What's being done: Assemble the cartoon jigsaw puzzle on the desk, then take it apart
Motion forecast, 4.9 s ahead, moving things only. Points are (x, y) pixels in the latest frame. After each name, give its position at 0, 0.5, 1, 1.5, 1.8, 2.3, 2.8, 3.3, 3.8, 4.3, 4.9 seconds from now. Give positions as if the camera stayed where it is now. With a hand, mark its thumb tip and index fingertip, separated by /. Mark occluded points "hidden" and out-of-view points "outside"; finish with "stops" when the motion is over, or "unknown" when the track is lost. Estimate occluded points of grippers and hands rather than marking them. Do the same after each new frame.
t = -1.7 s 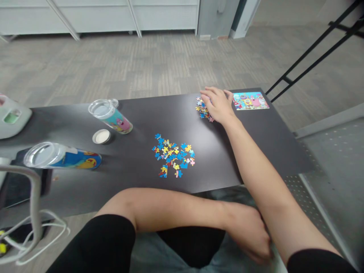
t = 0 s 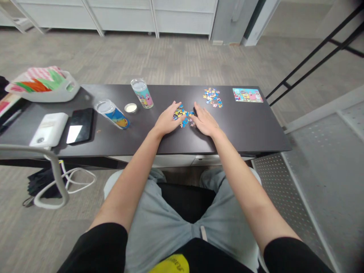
yellow puzzle piece: hidden hidden hidden hidden hidden hidden hidden hidden (181, 132) (190, 131) (202, 126)
left hand: (184, 116)/(180, 103) (184, 126)/(185, 112) (179, 125)/(179, 123) (173, 121)/(174, 119) (172, 121)/(172, 118) (171, 133)/(168, 126) (171, 127)/(171, 126) (171, 128)/(168, 124) (169, 123)/(167, 123) (174, 123)/(174, 119) (180, 122)/(180, 122)
right hand: (191, 116)/(192, 104) (195, 126)/(193, 125) (196, 126)/(198, 124) (196, 124)/(192, 119) (197, 123)/(193, 120) (196, 126)/(193, 121) (195, 123)/(191, 119) (183, 126)/(186, 122) (182, 137)/(179, 136) (186, 134)/(186, 135) (200, 130)/(200, 125)

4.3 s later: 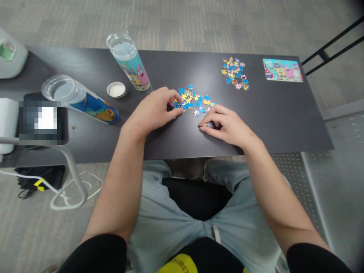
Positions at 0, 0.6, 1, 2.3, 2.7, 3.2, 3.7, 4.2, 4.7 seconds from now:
yellow puzzle piece: (205, 125) (220, 117) (221, 117) (216, 124) (213, 125) (212, 126) (212, 127) stops
left hand: (181, 112)/(181, 106) (191, 111)/(189, 111) (186, 106)/(187, 101) (206, 130)/(205, 124) (206, 129)/(207, 127) (184, 102)/(184, 100) (182, 100)/(181, 96) (184, 102)/(184, 96) (184, 98)/(183, 96)
right hand: (199, 129)/(198, 129) (217, 122)/(217, 116) (217, 123)/(218, 115) (213, 130)/(214, 124) (209, 133)/(213, 126) (211, 126)/(213, 123) (209, 128)/(214, 123) (209, 127)/(212, 122) (209, 132)/(211, 123)

